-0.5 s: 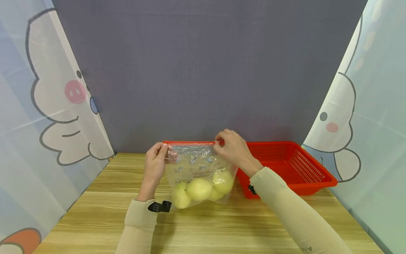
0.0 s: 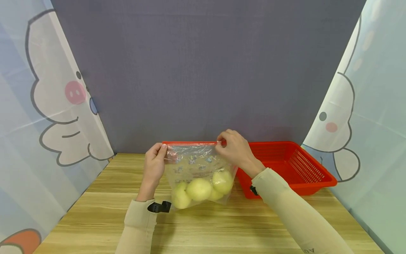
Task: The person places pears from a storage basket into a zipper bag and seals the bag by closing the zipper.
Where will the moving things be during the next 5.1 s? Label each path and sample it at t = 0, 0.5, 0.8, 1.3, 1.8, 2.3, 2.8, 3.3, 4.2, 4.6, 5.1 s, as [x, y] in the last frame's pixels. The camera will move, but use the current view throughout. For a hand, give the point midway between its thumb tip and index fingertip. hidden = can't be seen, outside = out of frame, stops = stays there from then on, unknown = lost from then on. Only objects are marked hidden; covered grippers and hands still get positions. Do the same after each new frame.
right hand: [219, 145] [221, 146] [221, 145] [222, 146] [224, 146] [226, 146] [229, 147] [231, 146] [235, 146] stops

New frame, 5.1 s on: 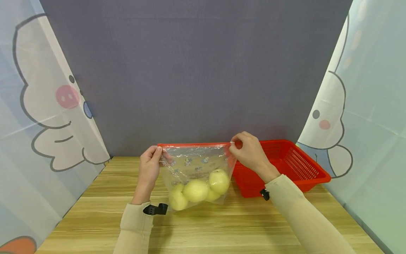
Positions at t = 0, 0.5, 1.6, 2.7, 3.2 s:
clear zipper bag of pears: [197, 176] [197, 176] [197, 175] [198, 173] [197, 158]
left hand: [160, 151] [160, 151] [160, 151] [162, 147] [163, 135]
right hand: [232, 146] [234, 146] [236, 145] [230, 146] [225, 134]

